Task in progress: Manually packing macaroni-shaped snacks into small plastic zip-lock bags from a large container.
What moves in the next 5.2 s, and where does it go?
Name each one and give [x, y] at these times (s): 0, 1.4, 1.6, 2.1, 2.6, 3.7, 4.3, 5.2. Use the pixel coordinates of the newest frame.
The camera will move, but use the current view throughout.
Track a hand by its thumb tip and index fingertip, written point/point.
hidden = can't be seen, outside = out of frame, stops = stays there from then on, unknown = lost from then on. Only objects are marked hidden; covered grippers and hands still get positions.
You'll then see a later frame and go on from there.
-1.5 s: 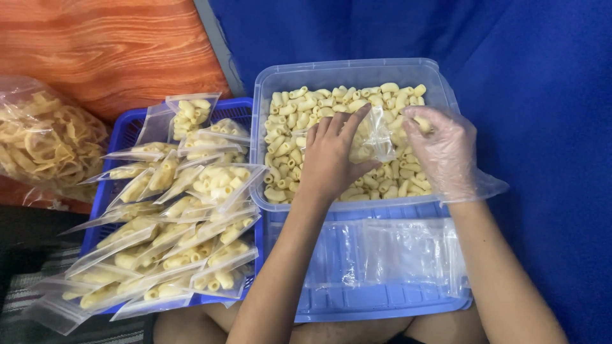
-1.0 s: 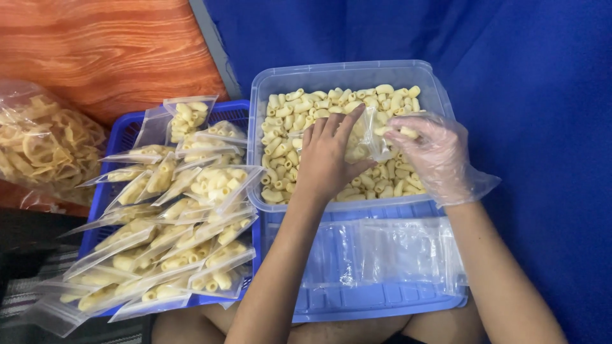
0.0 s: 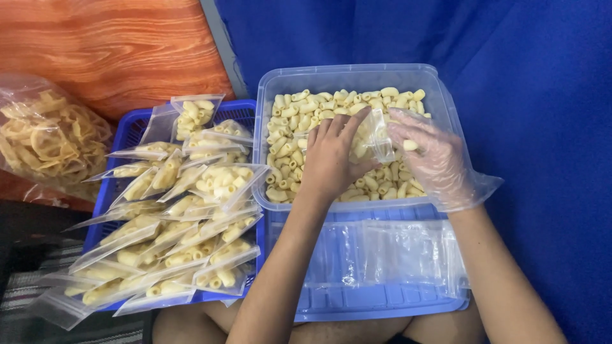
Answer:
clear zip-lock bag of macaroni: [369, 138] [371, 140] [372, 140] [373, 140] [371, 138] [368, 155] [366, 145] [373, 132]
left hand: [374, 168]/[366, 108] [379, 170]/[368, 109] [381, 172]/[370, 110] [380, 171]/[369, 111] [379, 169]/[365, 107] [381, 184]/[386, 125] [386, 176]/[376, 109] [361, 132]/[341, 115]
right hand: [388, 133]/[390, 128] [395, 133]/[391, 119] [390, 134]/[403, 133] [408, 125]/[392, 126] [392, 139]/[387, 117] [385, 159]/[385, 144] [386, 142]/[385, 145] [403, 139]/[405, 136]

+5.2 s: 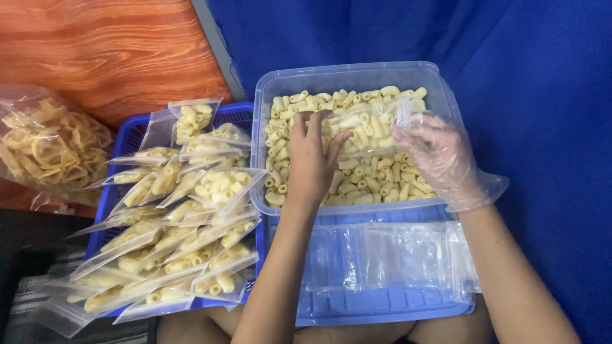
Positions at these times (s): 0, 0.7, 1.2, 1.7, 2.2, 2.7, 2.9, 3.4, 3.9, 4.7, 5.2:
clear zip-lock bag of macaroni: [365, 131] [364, 149] [365, 151] [361, 144] [362, 151] [359, 156] [359, 154] [361, 139] [364, 145] [364, 159] [363, 140]
left hand: [353, 132]/[332, 115] [367, 143]/[365, 139] [365, 139]/[368, 136] [357, 133]/[357, 128] [369, 151]/[366, 141] [361, 138]/[357, 143] [359, 137]/[357, 142] [378, 161]/[348, 141] [374, 147]/[354, 142] [369, 145]/[363, 149] [374, 179]/[349, 139]
right hand: [396, 137]/[398, 135] [374, 153]/[377, 138] [374, 148]/[371, 142] [374, 160]/[373, 160] [373, 156]/[370, 151] [374, 161]/[373, 156] [374, 158]/[376, 159] [387, 138]/[386, 138] [381, 140]/[381, 136] [379, 147]/[377, 145] [386, 137]/[385, 132]

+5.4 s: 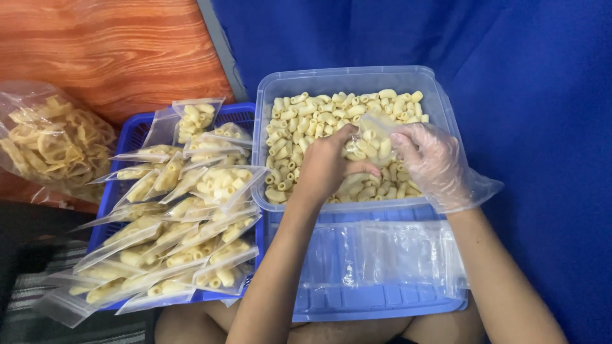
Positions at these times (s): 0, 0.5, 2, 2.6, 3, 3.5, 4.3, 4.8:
clear zip-lock bag of macaroni: [370, 141] [366, 143] [224, 143] [183, 164] [206, 181] hidden hidden hidden
left hand: [381, 176]/[358, 140] [377, 148]/[363, 120] [236, 141]/[219, 131] [177, 182]/[175, 139] [181, 205]/[211, 174] [274, 195]/[260, 159] [246, 196]/[241, 185] [287, 214]/[282, 187]
right hand: [392, 136]/[391, 134] [389, 142]/[386, 139] [321, 180]/[323, 165] [316, 185]/[319, 180] [315, 186]/[320, 182] [319, 188]/[321, 182] [312, 187]/[313, 185] [314, 194]/[312, 182]

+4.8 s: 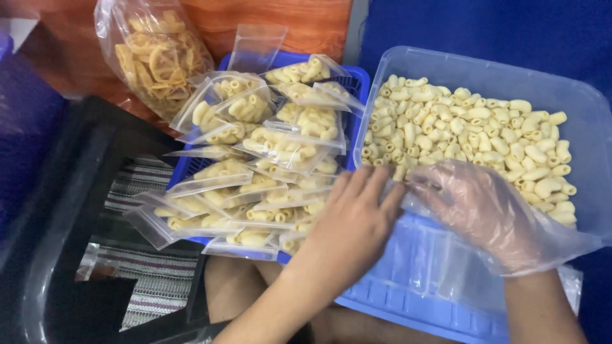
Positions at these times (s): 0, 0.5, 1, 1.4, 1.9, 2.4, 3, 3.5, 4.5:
small clear zip-lock bag: hidden [490, 266] [490, 266] [490, 266] [489, 256] [463, 248] [477, 206] [515, 139] [474, 171]
left hand: [393, 208]/[395, 176] [406, 312]/[406, 231] [412, 304]/[419, 231] [453, 278]/[470, 258] [443, 272]/[458, 259] [447, 273]/[438, 278] [499, 271]/[491, 188] [523, 191]/[569, 108] [471, 204]/[501, 144]
right hand: [419, 192]/[417, 176] [443, 196]/[443, 190] [471, 238]/[466, 236] [495, 248]/[493, 236] [496, 298]/[509, 262] [518, 283]/[547, 235] [520, 253]/[568, 208] [540, 172]/[574, 119] [494, 187]/[507, 166]

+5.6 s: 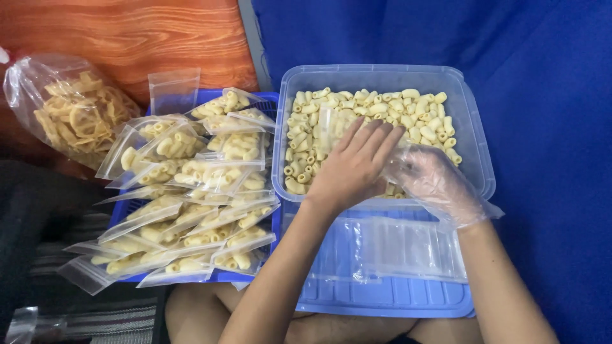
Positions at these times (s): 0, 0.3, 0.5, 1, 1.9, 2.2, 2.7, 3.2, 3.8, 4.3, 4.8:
small clear zip-lock bag: [361, 143] [367, 143] [367, 143] [362, 149] [356, 154] [356, 154] [355, 154] [360, 154] [362, 151] [368, 148] [378, 151]
handful of macaroni pieces: hidden hidden hidden hidden [379, 163] [379, 163] [378, 166] [385, 140] [389, 142] [402, 154] hidden
left hand: [379, 180]/[398, 125] [397, 157]/[418, 138] [388, 167]/[404, 132] [363, 180]/[375, 125] [355, 186]/[359, 131] [355, 187]/[358, 130] [356, 184]/[357, 130] [362, 180]/[359, 124] [369, 179]/[355, 121] [372, 174]/[366, 118] [391, 177]/[377, 121]
right hand: [388, 173]/[387, 167] [396, 175]/[397, 152] [394, 171]/[396, 140] [376, 188]/[385, 162] [371, 177]/[376, 162] [377, 173]/[374, 160] [382, 179]/[376, 165] [374, 149]/[376, 123] [379, 153]/[386, 133] [380, 152]/[378, 128] [370, 181]/[378, 127]

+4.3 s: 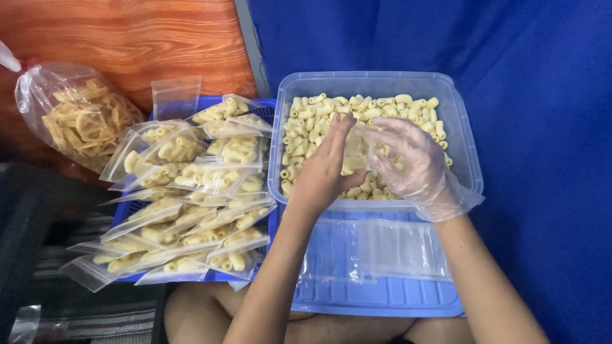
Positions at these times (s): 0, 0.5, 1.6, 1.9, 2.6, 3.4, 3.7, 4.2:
small clear zip-lock bag: [356, 150] [365, 153] [353, 144] [334, 127] [361, 152] [358, 137] [356, 138] [344, 145]
left hand: [361, 175]/[353, 121] [377, 177]/[363, 124] [364, 164]/[345, 114] [354, 147]/[314, 96] [364, 184]/[371, 123] [371, 168]/[363, 112] [374, 170]/[366, 113] [372, 176]/[389, 127]
right hand: [367, 154]/[364, 131] [359, 181]/[366, 130] [361, 177]/[363, 156] [351, 178]/[368, 139] [376, 161]/[378, 152] [375, 137]/[386, 131] [375, 148]/[376, 146] [362, 180]/[365, 137]

